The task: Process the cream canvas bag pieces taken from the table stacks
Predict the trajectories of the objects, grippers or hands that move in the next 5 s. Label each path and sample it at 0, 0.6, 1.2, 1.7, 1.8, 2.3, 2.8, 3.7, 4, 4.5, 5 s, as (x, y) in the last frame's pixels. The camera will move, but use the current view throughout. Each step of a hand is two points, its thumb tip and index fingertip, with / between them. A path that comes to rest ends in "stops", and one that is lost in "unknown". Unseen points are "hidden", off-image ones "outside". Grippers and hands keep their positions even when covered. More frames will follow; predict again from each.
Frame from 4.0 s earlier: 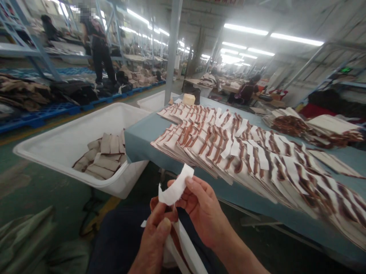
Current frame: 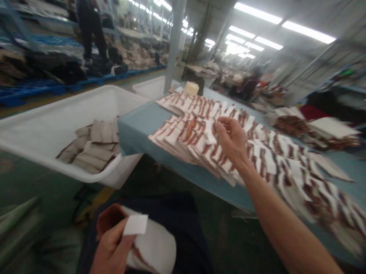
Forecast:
cream canvas bag piece with brown lining: (143, 242) outside outside outside outside outside outside outside outside outside outside
white fabric strip: (216, 129) (212, 137) stops
white fabric strip: (136, 225) outside outside outside outside outside outside outside outside outside outside
left hand: (142, 222)/(136, 236) outside outside (154, 273)/(154, 254) outside/(160, 247) (172, 272)/outside (150, 269)/(153, 272) outside (153, 273)/outside (159, 264)/outside (153, 266)/outside
right hand: (214, 126)/(214, 123) outside/(152, 260) outside outside outside outside/(164, 270) outside outside outside outside outside

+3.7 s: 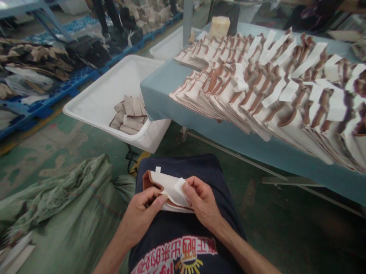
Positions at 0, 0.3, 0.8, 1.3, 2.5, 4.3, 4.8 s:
cream canvas bag piece with brown lining: (166, 190) (173, 191) (172, 185) (168, 186) (170, 183) (179, 204) (175, 204)
white fabric strip: (180, 190) (195, 190) (196, 182) (191, 183) (189, 203) (191, 228) (186, 226)
left hand: (166, 195)/(167, 206) (174, 174)/(172, 198) (178, 170)/(169, 194) (174, 172)/(162, 195) (173, 189)/(178, 200) (165, 186)/(180, 193) (164, 188)/(177, 192)
right hand: (183, 183)/(186, 194) (193, 185)/(198, 200) (186, 178)/(194, 188) (179, 179)/(188, 186) (171, 189)/(186, 190) (168, 200)/(189, 192) (170, 188)/(188, 195)

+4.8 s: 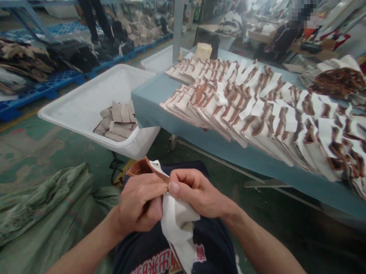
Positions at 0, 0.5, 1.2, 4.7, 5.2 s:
cream canvas bag piece with brown lining: (167, 205) (172, 197) (171, 194) (118, 112) (118, 112)
white fabric strip: (177, 225) (182, 239) (188, 249) hidden hidden
cream canvas bag piece with brown lining: hidden hidden hidden (104, 129) (185, 163)
left hand: (155, 193)/(168, 195) (174, 203)/(156, 219) (178, 209)/(162, 230) (121, 125)/(123, 142) (171, 179)/(165, 178)
right hand: (163, 188)/(179, 197) (178, 205)/(183, 213) (189, 214)/(193, 227) (164, 130)/(167, 118) (198, 174)/(190, 171)

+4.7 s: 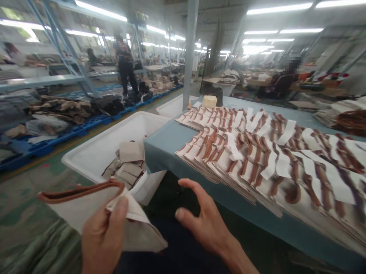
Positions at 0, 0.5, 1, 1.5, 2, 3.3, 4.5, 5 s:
cream canvas bag piece with brown lining: (106, 213) outside outside outside outside outside outside outside
left hand: (126, 206)/(125, 228) outside outside outside outside outside outside outside
right hand: (174, 206)/(178, 184) outside outside outside outside outside outside outside

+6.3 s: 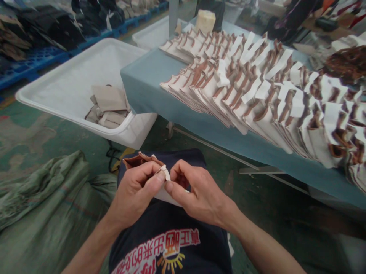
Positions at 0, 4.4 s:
cream canvas bag piece with brown lining: (160, 180) (138, 171)
left hand: (165, 175)/(161, 190) (127, 151)/(130, 160)
right hand: (164, 183)/(174, 186) (164, 111)/(174, 147)

